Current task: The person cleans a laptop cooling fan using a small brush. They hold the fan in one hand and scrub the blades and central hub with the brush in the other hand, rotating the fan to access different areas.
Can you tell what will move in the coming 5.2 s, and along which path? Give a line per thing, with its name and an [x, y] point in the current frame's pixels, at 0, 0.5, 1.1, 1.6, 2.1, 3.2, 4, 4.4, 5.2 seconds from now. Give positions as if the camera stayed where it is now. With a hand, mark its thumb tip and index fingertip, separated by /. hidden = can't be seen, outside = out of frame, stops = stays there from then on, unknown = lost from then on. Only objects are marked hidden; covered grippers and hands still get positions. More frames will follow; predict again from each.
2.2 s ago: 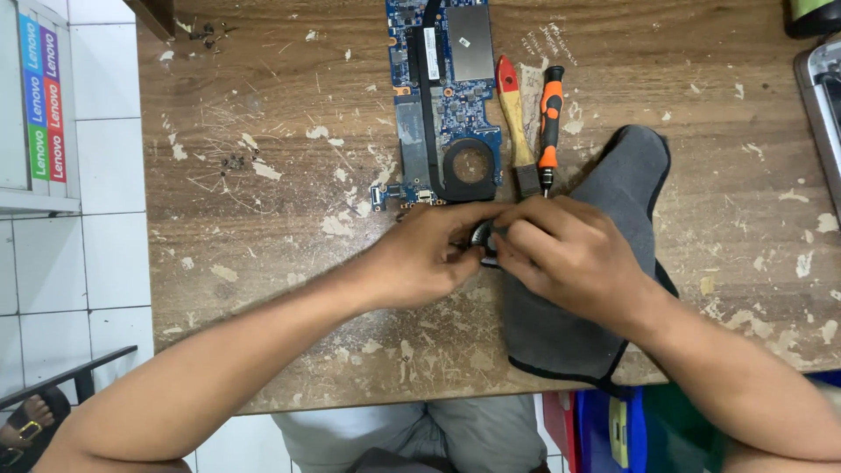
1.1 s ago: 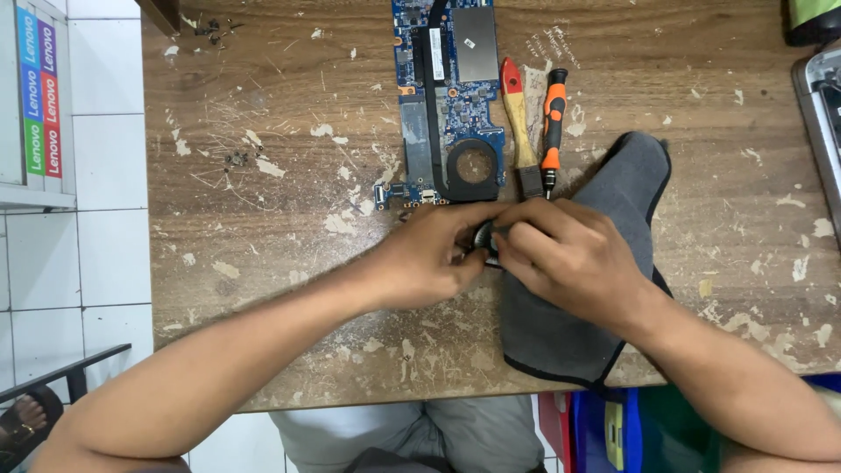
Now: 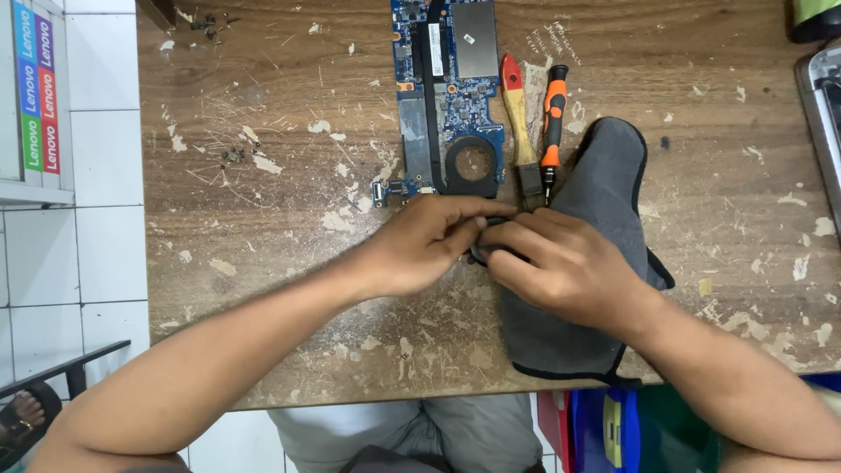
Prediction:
gray cloth with black trim: [585, 259] [599, 256] [606, 257] [600, 259] [593, 259] stops
left hand: [477, 217]/[515, 204] [485, 221]/[515, 211] [489, 224]/[515, 216] [488, 222]/[514, 212] [485, 222]/[511, 215] [470, 242]/[503, 213] [483, 231]/[518, 212] [484, 227]/[519, 211] [474, 241]/[514, 209]
right hand: [477, 253]/[499, 267] [495, 270]/[512, 279] [501, 258]/[521, 270] [496, 260]/[514, 272] [496, 237]/[518, 260] [497, 234]/[515, 250] [497, 246]/[514, 257] [485, 261]/[504, 270] [496, 237]/[514, 252]

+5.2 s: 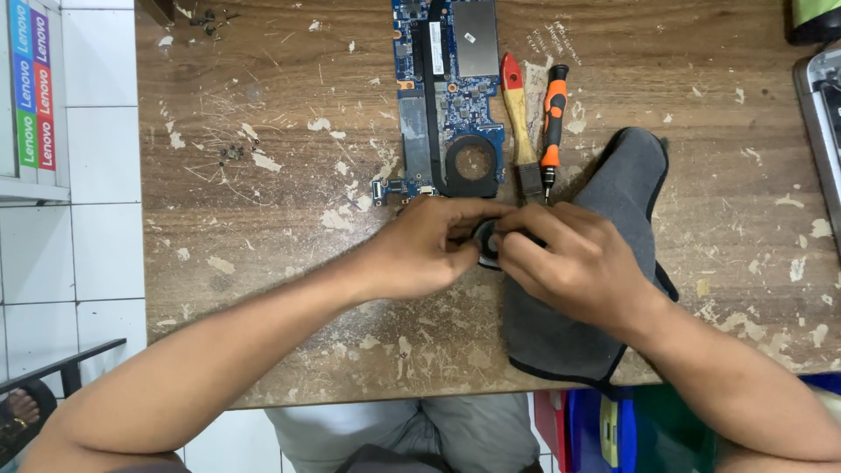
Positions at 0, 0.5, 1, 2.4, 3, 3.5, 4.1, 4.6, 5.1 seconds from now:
gray cloth with black trim: [590, 264] [594, 263] [602, 258] [631, 238] [632, 237] [594, 251] [582, 253] [590, 234] [586, 244]
left hand: [474, 240]/[514, 208] [477, 239]/[516, 212] [475, 236]/[515, 211] [490, 253]/[520, 220] [490, 237]/[516, 210] [489, 257]/[515, 206] [487, 256]/[513, 202] [475, 241]/[511, 192] [478, 238]/[510, 186]
right hand: [496, 237]/[514, 252] [490, 264]/[507, 275] [508, 244]/[527, 256] [545, 234]/[558, 234] [539, 239]/[544, 224] [506, 244]/[506, 240] [502, 249]/[504, 240] [501, 235]/[497, 214] [491, 225]/[487, 220]

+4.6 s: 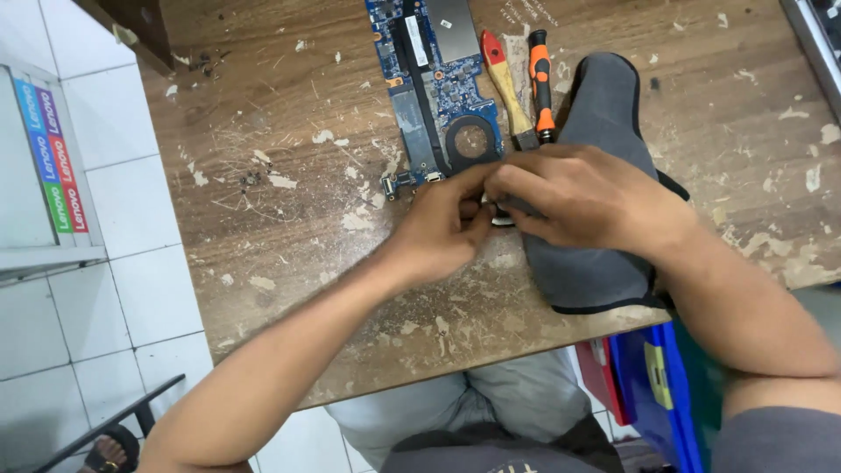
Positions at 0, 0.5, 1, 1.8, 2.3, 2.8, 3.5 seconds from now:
gray cloth with black trim: [597, 193] [595, 203] [590, 206] [599, 208] [614, 204] [623, 195] [623, 206]
left hand: [489, 219]/[515, 167] [491, 215]/[513, 161] [487, 217]/[510, 163] [490, 219]/[508, 168] [491, 225]/[509, 178] [511, 244]/[517, 186] [494, 249]/[493, 201]
right hand: [512, 210]/[505, 190] [501, 202]/[497, 197] [500, 199]/[503, 198] [510, 208]/[509, 216] [529, 210]/[527, 206] [548, 197]/[554, 197] [522, 212]/[522, 205]

